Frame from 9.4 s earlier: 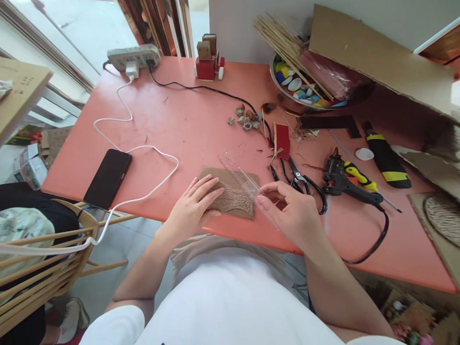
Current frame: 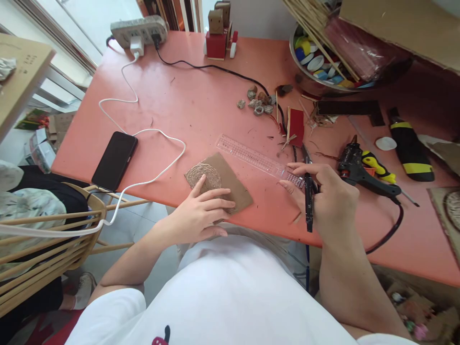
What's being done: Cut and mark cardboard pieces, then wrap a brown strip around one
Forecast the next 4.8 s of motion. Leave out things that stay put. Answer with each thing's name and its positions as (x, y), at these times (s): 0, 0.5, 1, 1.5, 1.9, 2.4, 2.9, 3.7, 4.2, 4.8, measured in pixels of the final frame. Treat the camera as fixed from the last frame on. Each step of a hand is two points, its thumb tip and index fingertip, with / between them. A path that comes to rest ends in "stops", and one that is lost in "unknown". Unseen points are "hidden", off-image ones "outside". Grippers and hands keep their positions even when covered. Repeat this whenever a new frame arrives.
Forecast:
cardboard piece with twine pattern: (218, 184) (195, 199) stops
clear plastic ruler: (259, 161) (242, 170) (236, 173) stops
black marker pen: (308, 196) (289, 187) (279, 186) (282, 186) (280, 186) (279, 189) (279, 190) (246, 202) (239, 202) (239, 202)
left hand: (227, 227)/(227, 219) (201, 190)/(192, 169) (199, 191)/(194, 169) (199, 192)/(194, 170) (200, 192)/(195, 170) (200, 191)/(200, 176) (199, 191)/(201, 176) (198, 191)/(201, 176) stops
right hand: (278, 177)/(287, 177) (268, 173)/(267, 175) (261, 173)/(260, 179) (261, 174)/(263, 180) (261, 172)/(260, 180) (263, 171)/(257, 181) (271, 171)/(251, 180) (232, 194)/(223, 190) (222, 202)/(219, 192) (223, 203)/(217, 194)

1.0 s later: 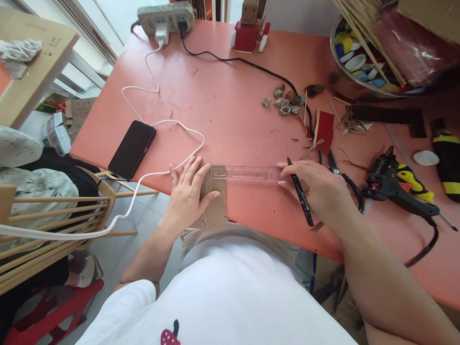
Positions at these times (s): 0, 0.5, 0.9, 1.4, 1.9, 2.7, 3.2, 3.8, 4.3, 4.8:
black marker pen: (300, 192) (305, 192) (301, 192) (301, 195) (300, 196) (262, 204) (254, 204) (254, 204) (254, 205) (264, 175)
left hand: (212, 189)/(208, 166) (212, 190)/(208, 167) (212, 189)/(209, 167) (213, 188)/(214, 173) (212, 189)/(215, 173) (210, 188)/(214, 173) (210, 188)/(214, 173) (209, 190)/(214, 173) (210, 195)/(221, 178) (217, 200)/(221, 176)
right hand: (281, 176)/(279, 183) (281, 177)/(283, 183) (281, 176)/(279, 183) (284, 174)/(276, 185) (292, 175)/(268, 183) (247, 195)/(237, 190) (236, 202)/(232, 192) (236, 203)/(230, 193) (237, 202)/(232, 193) (229, 161)/(222, 181)

